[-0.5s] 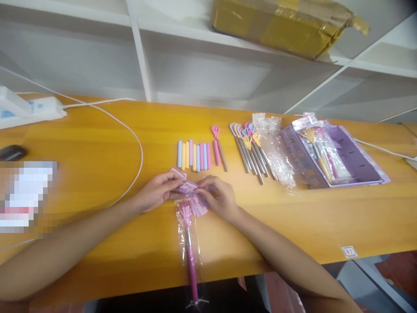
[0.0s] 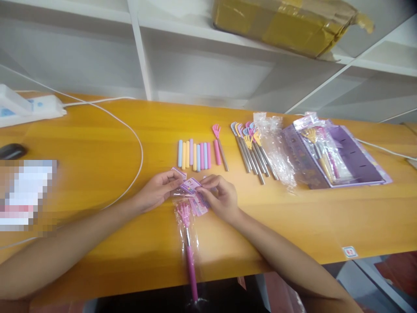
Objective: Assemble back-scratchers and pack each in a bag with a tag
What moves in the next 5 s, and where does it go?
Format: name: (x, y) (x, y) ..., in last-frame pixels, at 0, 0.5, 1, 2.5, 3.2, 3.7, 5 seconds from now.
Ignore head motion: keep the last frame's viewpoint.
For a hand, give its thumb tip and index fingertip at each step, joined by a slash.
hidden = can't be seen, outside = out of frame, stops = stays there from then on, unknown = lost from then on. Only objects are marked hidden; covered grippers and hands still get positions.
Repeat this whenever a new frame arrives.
pink and purple paper tag: (190, 185) (189, 185) (189, 186) (188, 190) (190, 194) (192, 197) (189, 200)
left hand: (184, 180)/(187, 180) (183, 179)/(184, 183) (183, 178)/(183, 181) (183, 179)/(180, 186) (184, 187)/(182, 192) (191, 201)/(193, 195) (190, 204)/(193, 197)
right hand: (199, 189)/(205, 190) (198, 189)/(206, 192) (198, 191)/(206, 195) (198, 199)/(186, 193) (195, 199)/(197, 187) (200, 195)/(198, 192) (194, 210)/(196, 208)

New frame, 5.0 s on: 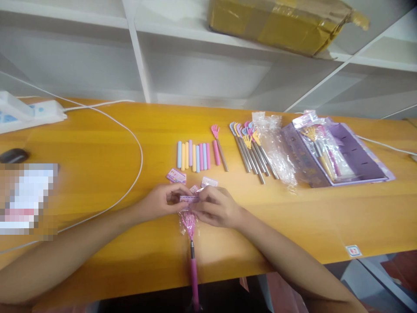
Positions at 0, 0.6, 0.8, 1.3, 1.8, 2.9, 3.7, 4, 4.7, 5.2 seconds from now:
pink back-scratcher in clear bag: (192, 250) (192, 251) (192, 251) (192, 251) (193, 251) (193, 251) (305, 135) (380, 110) (332, 148) (336, 146)
pink and purple paper tag: (188, 201) (189, 202) (189, 202) (189, 202) (191, 204) (184, 199) (349, 82) outside (344, 128) hidden
left hand: (190, 205)/(192, 198) (189, 209)/(191, 202) (189, 208)/(190, 201) (187, 208)/(190, 200) (185, 209)/(192, 200) (180, 200)/(185, 195) (174, 181)/(186, 188) (178, 187)/(186, 191) (180, 188)/(185, 190) (178, 189)/(181, 191)
right hand: (194, 211)/(195, 210) (191, 208)/(190, 192) (191, 208)/(189, 193) (196, 209)/(191, 195) (199, 211)/(192, 195) (192, 266)/(201, 252) (299, 137)/(287, 151) (360, 114)/(350, 120) (333, 141)/(349, 134) (284, 137)/(283, 140)

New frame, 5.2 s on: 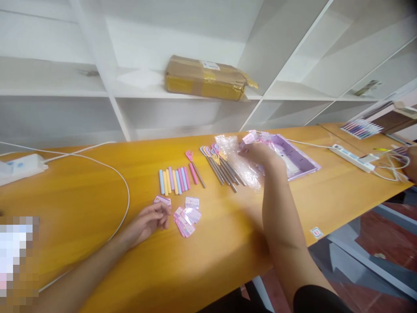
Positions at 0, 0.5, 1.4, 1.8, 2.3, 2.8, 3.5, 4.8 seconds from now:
telescopic metal rod with yellow claw: (225, 173) (225, 173) (195, 174) (191, 182) (192, 182) (190, 207) (199, 179) (207, 190)
yellow handle sleeve: (175, 183) (175, 183) (175, 183) (175, 183) (175, 183) (167, 211) (167, 215) (169, 208)
left hand: (165, 215)/(168, 216) (164, 222)/(161, 220) (161, 230)/(164, 225) (161, 230)/(166, 226) (168, 232)/(166, 229) (162, 216)/(173, 212) (168, 215)/(174, 223) (167, 211)/(171, 205)
right hand: (241, 154)/(242, 156) (228, 163)/(232, 161) (183, 177)/(180, 168) (174, 199)/(170, 170) (177, 196)/(170, 171) (173, 227)/(160, 193) (191, 161)/(193, 184) (211, 180)/(208, 188)

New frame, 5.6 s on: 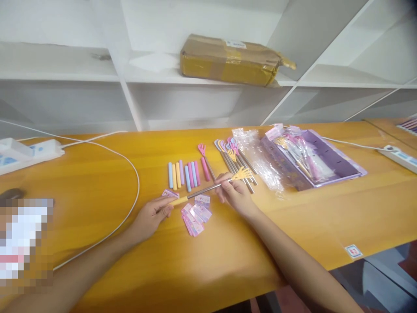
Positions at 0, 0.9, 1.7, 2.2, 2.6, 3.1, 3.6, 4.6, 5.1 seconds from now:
telescopic metal rod with yellow claw: (218, 185) (218, 135) (203, 136) (205, 141) (203, 148) (199, 156) (197, 160) (196, 162) (196, 167)
yellow handle sleeve: (175, 203) (132, 146) (136, 143) (144, 148) (152, 152) (159, 159) (164, 163) (169, 164) (166, 169)
left hand: (173, 204)/(180, 200) (122, 154)/(128, 150) (129, 150)/(137, 142) (138, 155)/(144, 153) (143, 155)/(152, 154) (148, 163)/(159, 160) (154, 164)/(166, 163) (164, 167)/(171, 166) (148, 187)/(166, 172)
right hand: (221, 180)/(216, 187) (259, 133)/(257, 124) (239, 131)/(227, 129) (240, 136)/(228, 135) (237, 145)/(219, 143) (228, 152)/(213, 152) (223, 158)/(207, 158) (216, 160)/(203, 161) (214, 166)/(201, 165)

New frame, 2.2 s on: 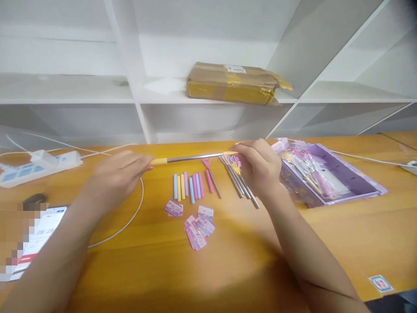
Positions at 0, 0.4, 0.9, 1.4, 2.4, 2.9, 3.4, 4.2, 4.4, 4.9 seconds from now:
telescopic metal rod with yellow claw: (207, 156) (205, 162) (202, 170) (199, 173) (198, 175) (198, 180) (194, 185) (192, 187) (194, 171) (192, 140)
yellow handle sleeve: (153, 162) (159, 165) (165, 172) (170, 175) (174, 177) (171, 181) (166, 184) (163, 187) (149, 173) (76, 146)
left hand: (148, 167)/(152, 166) (152, 167)/(160, 167) (155, 175)/(165, 173) (161, 176)/(171, 175) (170, 179)/(176, 178) (155, 197)/(171, 183) (151, 182)/(165, 183) (151, 187)/(147, 197) (130, 173)/(130, 182) (65, 152)/(63, 156)
right hand: (240, 152)/(228, 151) (237, 161)/(219, 159) (229, 167)/(214, 166) (224, 172)/(208, 172) (217, 174)/(205, 174) (215, 179)/(203, 178) (205, 189)/(202, 186) (210, 186)/(208, 190) (230, 164)/(223, 170) (288, 131)/(293, 136)

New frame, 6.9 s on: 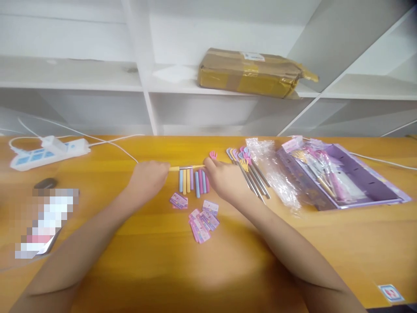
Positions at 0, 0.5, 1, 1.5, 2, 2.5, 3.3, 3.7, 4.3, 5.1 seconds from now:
telescopic metal rod with yellow claw: (194, 167) (194, 169) (193, 170) (198, 166) (202, 135) (216, 135) (212, 139) (216, 139) (199, 151) (192, 168)
yellow handle sleeve: (169, 169) (169, 170) (169, 170) (163, 165) (88, 134) (109, 139) (116, 140) (122, 141) (153, 157) (167, 169)
left hand: (161, 171)/(159, 176) (162, 173)/(161, 177) (163, 172)/(161, 176) (155, 166)/(157, 169) (84, 136)/(85, 141) (105, 141)/(102, 145) (113, 144)/(108, 147) (120, 145)/(115, 148) (149, 159)/(148, 163) (163, 171)/(160, 174)
right hand: (203, 168)/(208, 171) (198, 171)/(202, 171) (199, 171)/(199, 171) (209, 163)/(209, 168) (295, 136)/(285, 138) (308, 136)/(303, 140) (291, 140)/(292, 141) (294, 143)/(298, 142) (237, 153)/(234, 153) (200, 170)/(203, 170)

